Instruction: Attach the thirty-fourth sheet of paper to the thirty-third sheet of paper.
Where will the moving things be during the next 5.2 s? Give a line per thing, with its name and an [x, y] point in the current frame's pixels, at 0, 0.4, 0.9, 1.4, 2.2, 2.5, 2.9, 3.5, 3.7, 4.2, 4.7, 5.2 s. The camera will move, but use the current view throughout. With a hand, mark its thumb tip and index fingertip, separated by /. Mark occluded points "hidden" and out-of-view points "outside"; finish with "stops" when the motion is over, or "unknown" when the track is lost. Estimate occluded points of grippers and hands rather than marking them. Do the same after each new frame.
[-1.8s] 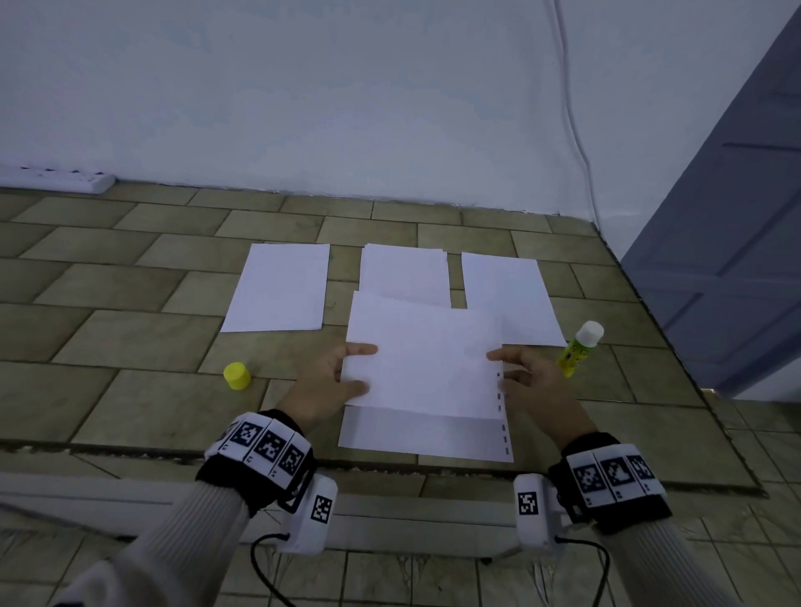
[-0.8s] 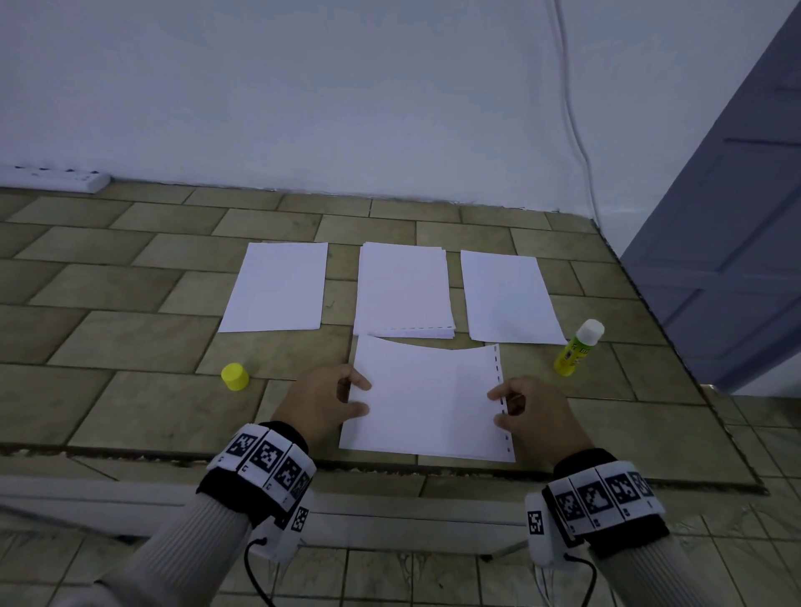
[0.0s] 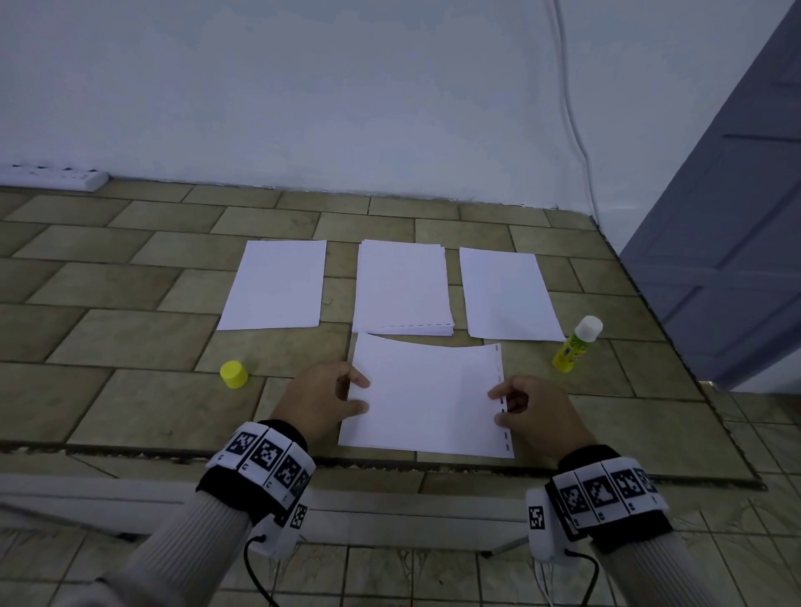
plain white paper sheet: [427, 399] [427, 400] [427, 399] [423, 401] [426, 404] [432, 372] [426, 403] [427, 402] [427, 406] [435, 324] [404, 284] [401, 284]
white paper sheet with dashed edge: [502, 378] [502, 378] [502, 378] [495, 359] [498, 389] [502, 402] [505, 416] [509, 436] [506, 419] [508, 357] [414, 324] [402, 328]
left hand: [368, 402]/[367, 386] [369, 402]/[367, 386] [367, 403]/[359, 380] [390, 392]/[365, 354] [387, 394]/[362, 371] [385, 393]/[361, 375] [387, 393]/[365, 361] [394, 400]/[365, 352] [396, 403]/[368, 352] [395, 400]/[355, 345] [393, 401]/[359, 349] [396, 401]/[363, 349]
right hand: [496, 416]/[490, 396] [497, 418]/[490, 396] [495, 414]/[488, 395] [434, 403]/[450, 375] [475, 382]/[508, 350] [379, 403]/[392, 356] [470, 385]/[482, 350] [471, 374]/[468, 352] [482, 360]/[477, 350] [514, 287]/[505, 282] [444, 307]/[447, 296] [438, 314]/[440, 300]

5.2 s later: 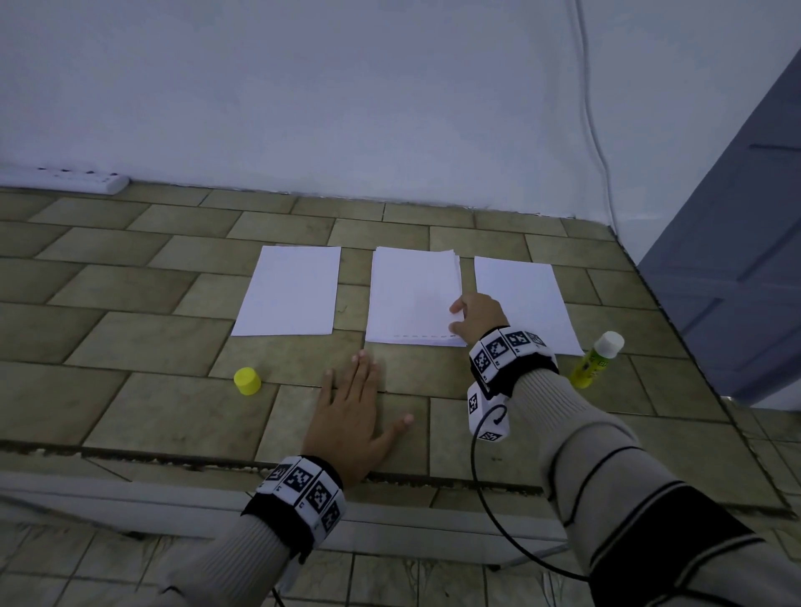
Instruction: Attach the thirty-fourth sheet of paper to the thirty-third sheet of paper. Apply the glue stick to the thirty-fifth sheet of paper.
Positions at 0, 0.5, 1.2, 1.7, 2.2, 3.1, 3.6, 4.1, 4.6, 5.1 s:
white paper sheet with dashed edge: [292, 290] [292, 290] [292, 287] [291, 264] [435, 342] [436, 415] [433, 418] [423, 417] stops
yellow glue stick: [597, 359] [597, 359] [596, 359] [595, 358] [593, 357] [546, 354] [461, 348] [383, 331] [375, 338] [420, 340]
left hand: [409, 414]/[377, 358] [399, 376]/[370, 347] [331, 324]/[300, 314] [299, 270]/[285, 281] [411, 387]/[421, 357] [407, 414]/[375, 367] [396, 426]/[382, 372] stops
right hand: [452, 324]/[454, 310] [477, 298]/[476, 284] [583, 344]/[600, 350] [584, 346]/[597, 349] [580, 356]/[599, 347] [536, 355]/[553, 328] [449, 356]/[470, 330] [373, 346]/[384, 328] [367, 351]/[377, 330] [414, 354]/[421, 339]

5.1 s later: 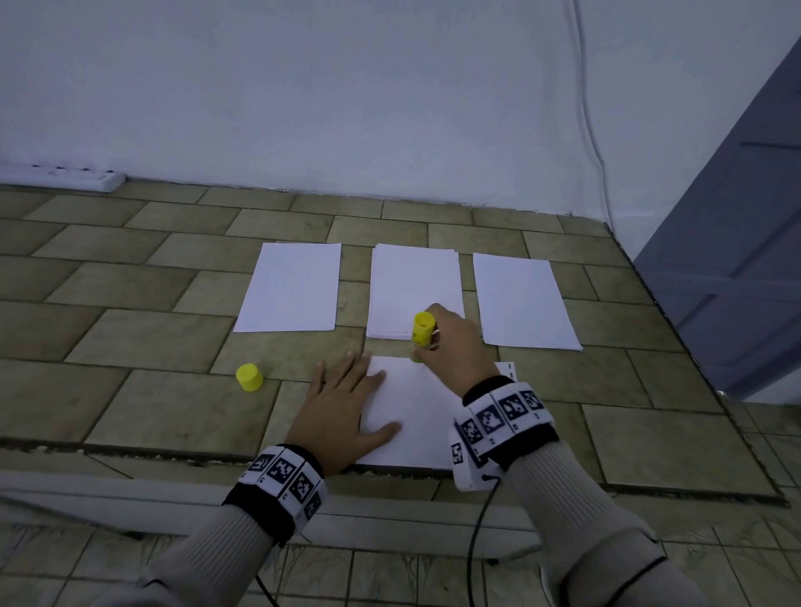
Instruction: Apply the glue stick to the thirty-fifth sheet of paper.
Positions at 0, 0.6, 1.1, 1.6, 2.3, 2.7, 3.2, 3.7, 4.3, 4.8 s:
yellow glue stick: [422, 335] [519, 336] [376, 375] [484, 374] [396, 411] [395, 415] [517, 421] [473, 413] [375, 405] [386, 335]
left hand: [400, 422]/[383, 369] [405, 440]/[383, 368] [410, 443]/[384, 358] [407, 444]/[374, 361] [410, 450]/[375, 362] [408, 448]/[373, 364] [408, 459]/[373, 361] [409, 459]/[373, 361] [408, 456]/[383, 375] [408, 458]/[371, 357]
right hand: [416, 350]/[422, 334] [507, 344]/[522, 334] [365, 390]/[373, 372] [472, 382]/[484, 381] [387, 428]/[397, 415] [387, 429]/[394, 414] [504, 435]/[507, 423] [457, 426]/[460, 414] [368, 424]/[362, 391] [381, 352]/[387, 335]

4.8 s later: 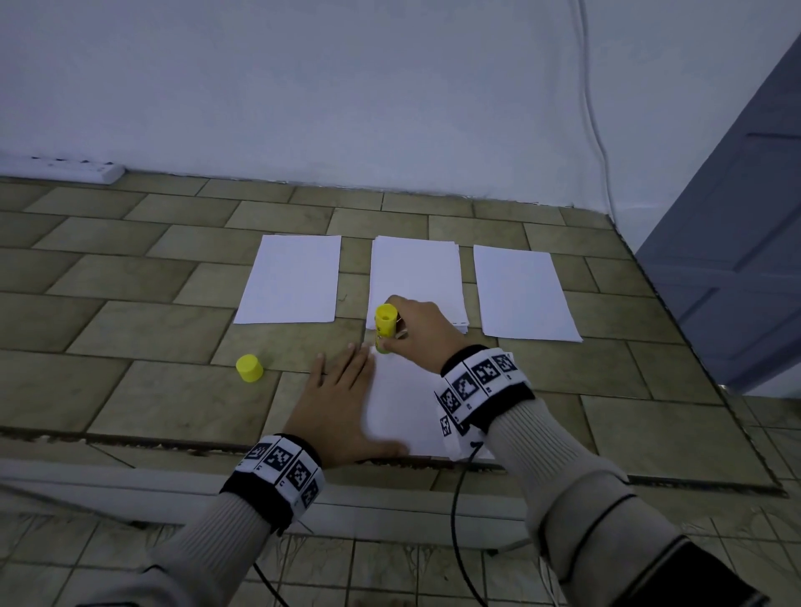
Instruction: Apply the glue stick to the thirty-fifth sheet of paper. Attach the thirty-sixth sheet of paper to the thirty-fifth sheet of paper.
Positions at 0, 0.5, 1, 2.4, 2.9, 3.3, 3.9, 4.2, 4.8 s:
yellow glue stick: [386, 327] [440, 397] [448, 372] [523, 404] [511, 337] [535, 356] [578, 347] [589, 346] [594, 338]
left hand: [407, 448]/[371, 348] [407, 436]/[371, 352] [406, 438]/[371, 352] [406, 438]/[371, 352] [405, 438]/[371, 352] [406, 437]/[370, 351] [407, 443]/[370, 350] [407, 443]/[372, 351] [404, 426]/[371, 351]
right hand: [381, 343]/[387, 326] [427, 411]/[429, 396] [436, 385]/[440, 375] [508, 416]/[510, 404] [501, 346]/[508, 334] [523, 359]/[532, 338] [569, 354]/[590, 341] [576, 353]/[600, 339] [498, 324]/[505, 314]

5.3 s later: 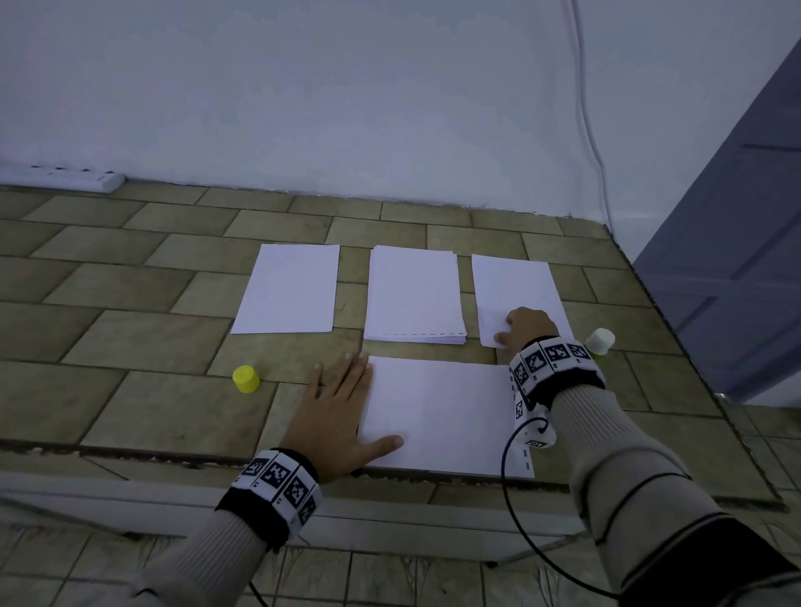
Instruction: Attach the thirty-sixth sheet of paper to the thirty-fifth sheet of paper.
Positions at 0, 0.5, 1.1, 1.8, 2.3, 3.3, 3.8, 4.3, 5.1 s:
plain white paper sheet: [521, 298] [507, 252] [432, 351] [448, 385] [435, 402] [434, 410] stops
left hand: [400, 434]/[369, 361] [386, 405]/[363, 349] [348, 315]/[368, 318] [379, 385]/[389, 368] [371, 397]/[379, 378] [364, 410]/[370, 386] [364, 414]/[370, 389] [363, 416]/[369, 392] [405, 401]/[378, 355]
right hand: [497, 333]/[513, 325] [520, 273]/[531, 270] [488, 371]/[480, 348] [515, 397]/[508, 387] [500, 413]/[498, 406] [500, 429]/[496, 409] [501, 430]/[498, 410] [500, 430]/[497, 410] [463, 409]/[472, 387]

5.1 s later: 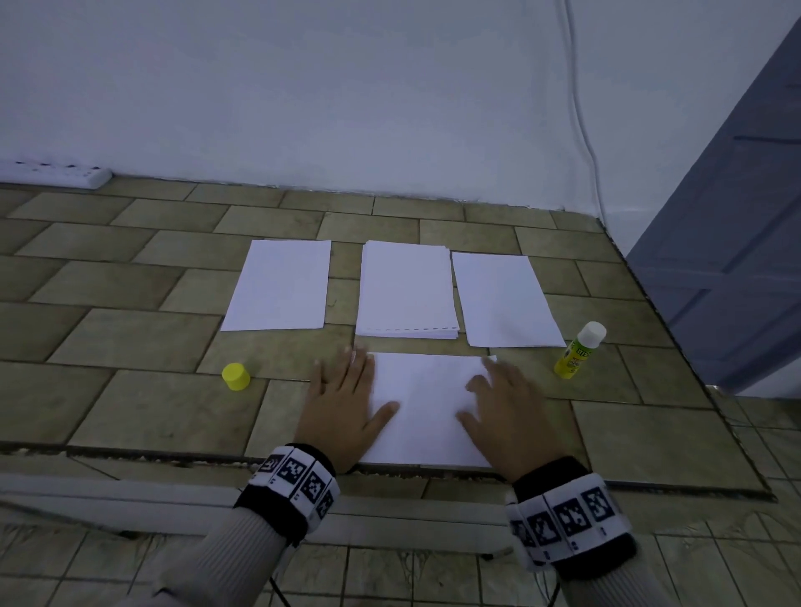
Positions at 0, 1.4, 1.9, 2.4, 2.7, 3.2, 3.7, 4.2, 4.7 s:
plain white paper sheet: [425, 408] [419, 405] [420, 407] [424, 408] [439, 379] [425, 408] [425, 407] [427, 408] [444, 402]
left hand: [396, 397]/[370, 351] [387, 392]/[360, 368] [389, 395]/[368, 354] [390, 393]/[366, 359] [383, 390]/[359, 380] [396, 400]/[367, 355] [399, 402]/[367, 352] [400, 404]/[367, 351] [399, 402]/[370, 347]
right hand: [455, 405]/[464, 382] [414, 400]/[425, 357] [424, 390]/[442, 349] [459, 382]/[480, 355] [385, 402]/[403, 375] [474, 392]/[496, 358] [462, 388]/[462, 356] [478, 359]/[464, 349] [506, 342]/[484, 351]

